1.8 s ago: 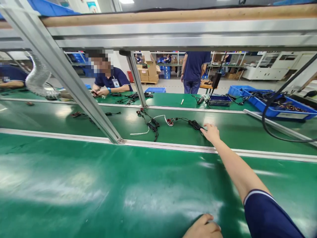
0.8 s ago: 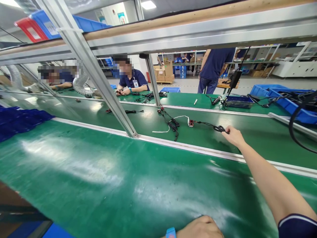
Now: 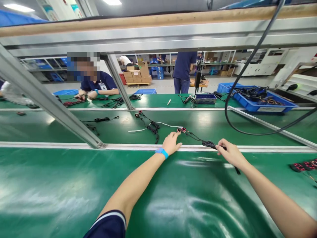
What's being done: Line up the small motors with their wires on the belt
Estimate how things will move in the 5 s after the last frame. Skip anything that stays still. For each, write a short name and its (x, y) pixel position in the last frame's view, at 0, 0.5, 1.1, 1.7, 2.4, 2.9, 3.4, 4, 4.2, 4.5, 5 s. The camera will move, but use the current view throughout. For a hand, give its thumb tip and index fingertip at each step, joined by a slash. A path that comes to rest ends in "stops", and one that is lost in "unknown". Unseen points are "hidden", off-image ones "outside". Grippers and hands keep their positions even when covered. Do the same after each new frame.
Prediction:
copper-coil motor with black cable: (180, 131) (186, 132) (188, 134) (206, 183) (209, 191) (210, 204) (209, 208) stops
pink-coil motor with black cable: (184, 130) (189, 131) (190, 132) (207, 175) (208, 175) (208, 175) (210, 176) (207, 180) (209, 180) (208, 189) (209, 191)
left hand: (180, 144)/(180, 134) (187, 135)/(187, 129) (188, 137)/(188, 133) (203, 188)/(205, 176) (210, 193)/(210, 187) (209, 211)/(213, 195) (211, 191)/(210, 178) (207, 182)/(208, 176) (209, 183)/(210, 177) (210, 199)/(207, 192) (216, 216)/(212, 209)
right hand: (216, 146)/(219, 148) (222, 156)/(224, 160) (228, 175)/(233, 173) (292, 220)/(299, 219) (218, 189)/(217, 194) (221, 210)/(215, 203) (226, 177)/(222, 176) (215, 182)/(212, 183) (217, 177)/(215, 181) (220, 184)/(211, 180) (235, 222)/(227, 210)

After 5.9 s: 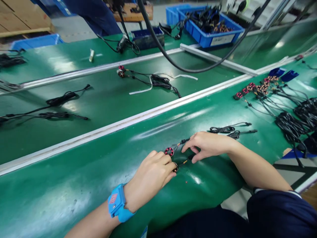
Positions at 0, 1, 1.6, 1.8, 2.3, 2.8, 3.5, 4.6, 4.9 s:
copper-coil motor with black cable: (121, 73) (122, 63) (154, 84) (163, 81) (167, 82) (154, 132) (165, 142) (166, 140) (163, 139)
pink-coil motor with black cable: (121, 68) (124, 58) (158, 76) (166, 78) (167, 79) (151, 125) (162, 130) stops
left hand: (176, 173)/(175, 170) (173, 158)/(173, 150) (152, 94)/(155, 85) (162, 89)/(164, 82) (163, 87)/(164, 86) (154, 135)/(150, 131) (167, 146)/(165, 146) (169, 146)/(166, 145) (167, 144)/(162, 138)
right hand: (192, 162)/(184, 155) (167, 83)/(166, 77) (198, 111)/(199, 105) (204, 117)/(205, 112) (216, 110)/(217, 105) (221, 118)/(220, 115) (222, 124)/(220, 122) (183, 138)/(180, 129) (172, 140)/(174, 140)

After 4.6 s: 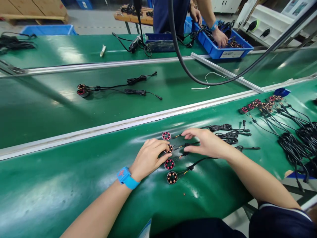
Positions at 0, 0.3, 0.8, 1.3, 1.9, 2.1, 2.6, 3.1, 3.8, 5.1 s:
copper-coil motor with black cable: (169, 148) (167, 147) (169, 150) (168, 152) (166, 155) stops
pink-coil motor with black cable: (166, 136) (166, 136) (166, 136) (166, 136) (166, 136) (167, 137) (165, 139) (163, 144) (164, 146) (164, 146)
copper-coil motor with black cable: (83, 89) (83, 89) (83, 89) (83, 89) (83, 89) (83, 89) (83, 89) (83, 89) (83, 89) (155, 79)
pink-coil motor with black cable: (82, 93) (82, 93) (82, 93) (82, 93) (82, 93) (82, 93) (82, 93) (82, 93) (82, 93) (155, 83)
left hand: (171, 154)/(168, 152) (169, 152)/(165, 144) (171, 156)/(169, 151) (170, 157)/(167, 151) (164, 145)/(160, 140) (168, 144)/(167, 133) (165, 143)/(165, 134) (168, 148)/(165, 148) (159, 143)/(160, 145) (150, 153)/(154, 138)
right hand: (187, 148)/(184, 138) (175, 148)/(177, 148) (175, 145)/(171, 141) (173, 146)/(173, 149) (183, 138)/(179, 131) (178, 143)/(171, 133) (171, 136)/(173, 138) (173, 136)/(167, 133) (181, 125)/(177, 124) (157, 85)/(157, 79)

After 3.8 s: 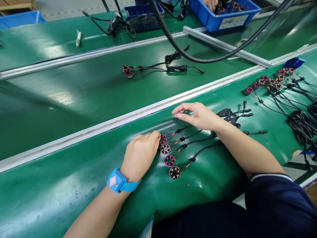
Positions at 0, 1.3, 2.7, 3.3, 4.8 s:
copper-coil motor with black cable: (127, 69) (142, 64) (145, 115) (151, 114) (150, 114)
pink-coil motor with black cable: (129, 74) (143, 70) (148, 123) (153, 125) (158, 127)
left hand: (157, 138)/(157, 139) (147, 149)/(148, 134) (149, 127)/(149, 124) (153, 129)/(155, 126) (160, 132)/(158, 123)
right hand: (178, 116)/(173, 115) (147, 72)/(146, 64) (188, 83)/(183, 80) (224, 104)/(213, 100) (164, 121)/(167, 124)

